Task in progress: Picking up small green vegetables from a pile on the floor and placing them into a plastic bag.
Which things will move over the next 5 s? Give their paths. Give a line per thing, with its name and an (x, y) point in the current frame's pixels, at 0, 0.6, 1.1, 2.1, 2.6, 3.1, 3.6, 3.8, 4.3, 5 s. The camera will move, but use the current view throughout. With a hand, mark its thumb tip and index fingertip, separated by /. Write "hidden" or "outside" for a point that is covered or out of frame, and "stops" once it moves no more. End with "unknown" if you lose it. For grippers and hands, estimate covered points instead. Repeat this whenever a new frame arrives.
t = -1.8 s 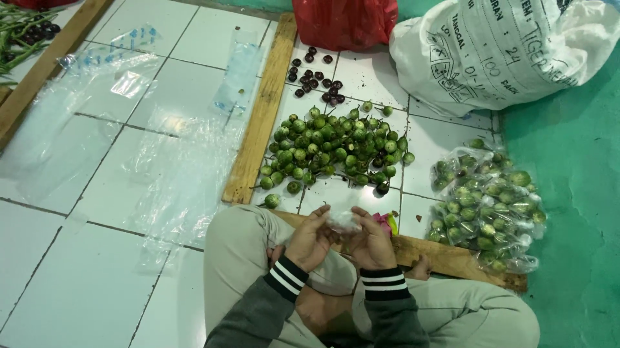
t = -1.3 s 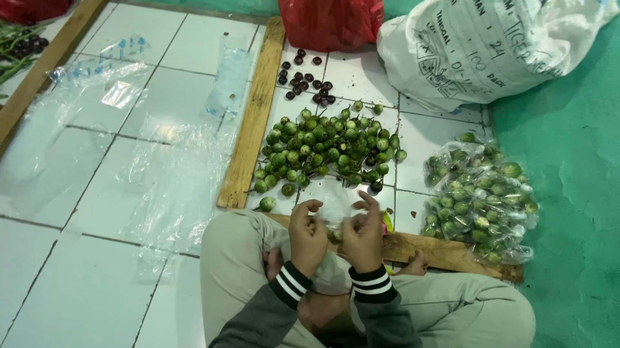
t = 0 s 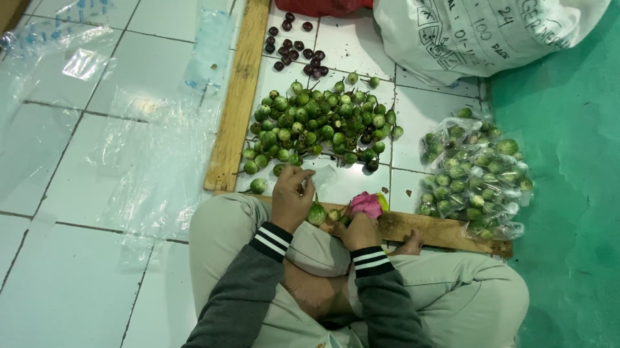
small clear plastic bag: (321, 181) (333, 185) (336, 195) (334, 190) (337, 187) (335, 191) (331, 188) (325, 186) (316, 186) (328, 194)
small green eggplant: (344, 220) (343, 197) (342, 193) (329, 190) hidden hidden hidden hidden hidden hidden
small green eggplant: (334, 215) (334, 215) (334, 215) (336, 216) (343, 190) (331, 197) (328, 192) (321, 189) (314, 191) hidden
round green eggplant: (316, 215) (316, 215) (316, 215) (316, 215) (316, 215) (316, 215) (316, 215) (315, 216) (330, 219) (335, 196)
left hand: (307, 180)/(313, 174) (322, 184)/(324, 181) (336, 193)/(337, 189) (324, 182)/(328, 181) (327, 183)/(329, 183) (328, 184)/(330, 184) (316, 182)/(320, 183) (314, 182)/(318, 183) (301, 175)/(303, 176) (327, 190)/(327, 188)
right hand: (340, 224)/(352, 223) (341, 202)/(347, 182) (338, 196)/(352, 192) (328, 220)/(335, 217) (343, 196)/(350, 185) (340, 198)/(338, 193) (354, 197)/(357, 190) (327, 214)/(334, 202) (323, 229)/(326, 212) (330, 206)/(340, 188)

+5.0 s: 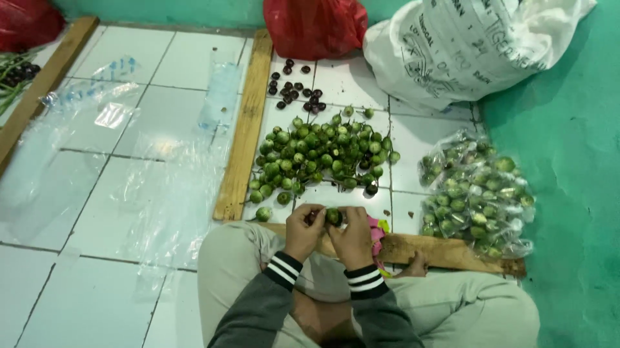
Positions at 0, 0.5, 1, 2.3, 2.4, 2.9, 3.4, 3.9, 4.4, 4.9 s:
small clear plastic bag: (326, 215) (334, 215) (333, 219) (332, 222) (329, 224) (336, 224) (335, 227) (338, 219) (338, 217) (348, 218)
round green eggplant: (333, 217) (332, 218) (332, 225) (328, 216) (327, 219) (335, 219) (334, 226) (338, 223) (341, 226) (345, 229)
left hand: (325, 210)/(325, 209) (324, 206)/(328, 201) (328, 218)/(329, 214) (331, 198)/(318, 200) (318, 202)/(314, 202) (318, 203)/(311, 197) (327, 213)/(327, 215) (328, 215)/(329, 214) (324, 214)/(327, 211) (334, 210)/(343, 198)
right hand: (330, 227)/(338, 209) (349, 217)/(345, 208) (338, 219)/(337, 214) (344, 229)/(343, 222) (343, 236)/(340, 224) (347, 229)/(349, 227) (344, 237)/(348, 233) (346, 220)/(345, 218) (353, 220)/(349, 212) (370, 213)/(365, 202)

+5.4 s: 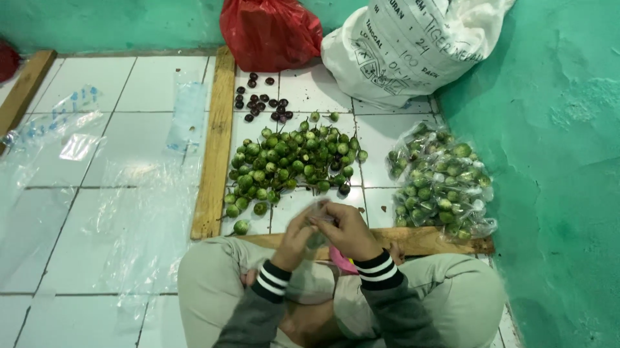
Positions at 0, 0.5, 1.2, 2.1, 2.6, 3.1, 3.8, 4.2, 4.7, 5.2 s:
small clear plastic bag: (316, 221) (335, 220) (331, 236) (329, 216) (320, 223) (318, 223) (321, 232) (325, 233) (325, 230) (327, 234)
left hand: (319, 226)/(331, 202) (328, 237)/(337, 239) (330, 244)/(332, 245) (317, 224)/(330, 220) (326, 228)/(323, 213) (312, 222)/(316, 220) (302, 236)/(297, 228) (324, 242)/(315, 239) (300, 232)/(295, 221) (334, 233)/(336, 233)
right hand: (310, 222)/(313, 226) (334, 201)/(335, 210) (340, 243)/(331, 233) (340, 220)/(344, 200) (327, 227)/(323, 223) (326, 236)/(316, 232) (324, 247)/(337, 262) (332, 248)/(335, 257) (349, 232)/(347, 229) (331, 253)/(335, 220)

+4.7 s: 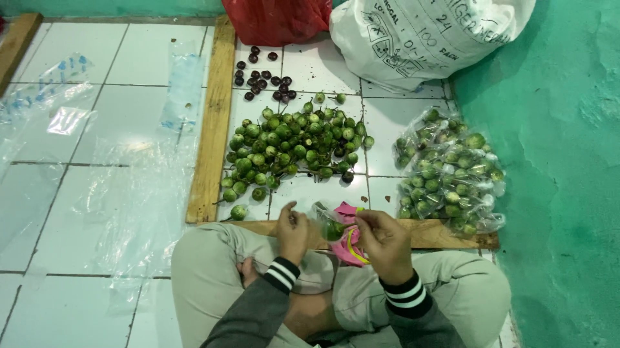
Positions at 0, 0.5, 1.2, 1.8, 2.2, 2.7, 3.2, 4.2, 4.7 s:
small clear plastic bag: (329, 218) (331, 224) (323, 219) (322, 217) (319, 208) (324, 205) (339, 198) (345, 194) (337, 189)
green and white eggplant with long stem: (331, 230) (344, 230) (355, 245) (331, 227) (325, 213) (324, 203) (339, 194) hidden hidden
left hand: (301, 217)/(296, 205) (338, 223)/(341, 222) (319, 227)/(324, 219) (326, 224)/(330, 222) (320, 220)/(324, 212) (306, 205)/(307, 201) (334, 198)/(333, 190) (332, 186)/(337, 181) (343, 206)/(350, 182)
right hand: (355, 222)/(353, 219) (334, 244)/(340, 209) (345, 252)/(352, 234) (330, 238)/(336, 203) (322, 222)/(324, 208) (338, 207)/(336, 201) (353, 198)/(346, 191) (361, 189)/(354, 178) (343, 186)/(337, 184)

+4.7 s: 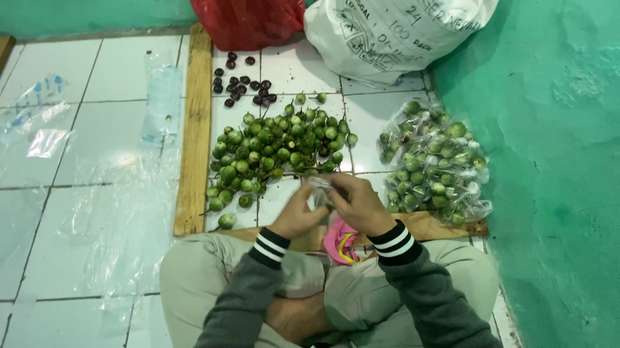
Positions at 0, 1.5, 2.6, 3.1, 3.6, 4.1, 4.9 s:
small clear plastic bag: (320, 193) (335, 261) (313, 215) (304, 227) (299, 228) (325, 204) (401, 138)
green and white eggplant with long stem: hidden (344, 247) hidden hidden hidden hidden (406, 131)
left hand: (327, 209)/(333, 185) (341, 228)/(346, 230) (311, 210)/(311, 206) (307, 216)/(308, 216) (301, 210)/(301, 205) (324, 188)/(324, 193) (394, 121)/(385, 124)
right hand: (324, 191)/(319, 188) (331, 230)/(328, 228) (316, 212)/(321, 201) (309, 221)/(310, 219) (302, 232)/(302, 220) (326, 209)/(332, 203) (419, 127)/(414, 125)

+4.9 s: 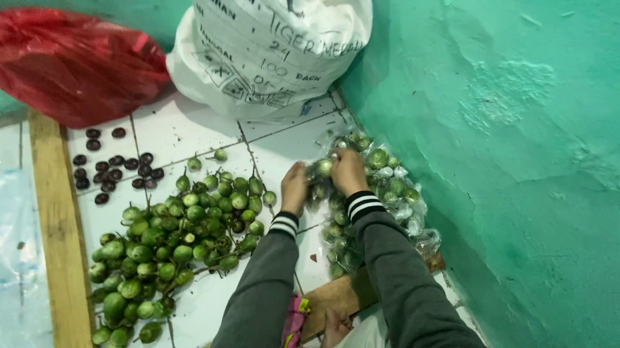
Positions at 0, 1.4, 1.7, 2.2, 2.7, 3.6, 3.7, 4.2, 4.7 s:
small clear plastic bag: (321, 178) (313, 198) stops
pink and yellow cloth: (295, 319) (289, 323) (276, 328) (252, 328) (241, 334) outside (214, 337) (220, 335) outside
round green eggplant: (150, 332) (150, 332) (150, 332) (145, 331) (187, 324) (207, 330) (209, 331) (221, 335) hidden
left hand: (306, 163)/(300, 164) (195, 340)/(190, 328) outside/(203, 342) (143, 337)/(145, 335) (172, 336)/(176, 330) (219, 327)/(221, 337) (226, 328)/(230, 336) (212, 333)/(214, 316) (207, 320)/(223, 336)
right hand: (336, 160)/(331, 157) (274, 327)/(284, 304) (261, 344)/(266, 304) (241, 320)/(242, 294) (231, 316)/(230, 294) outside/(181, 339) outside/(203, 322) (209, 333)/(212, 329) outside/(191, 334)

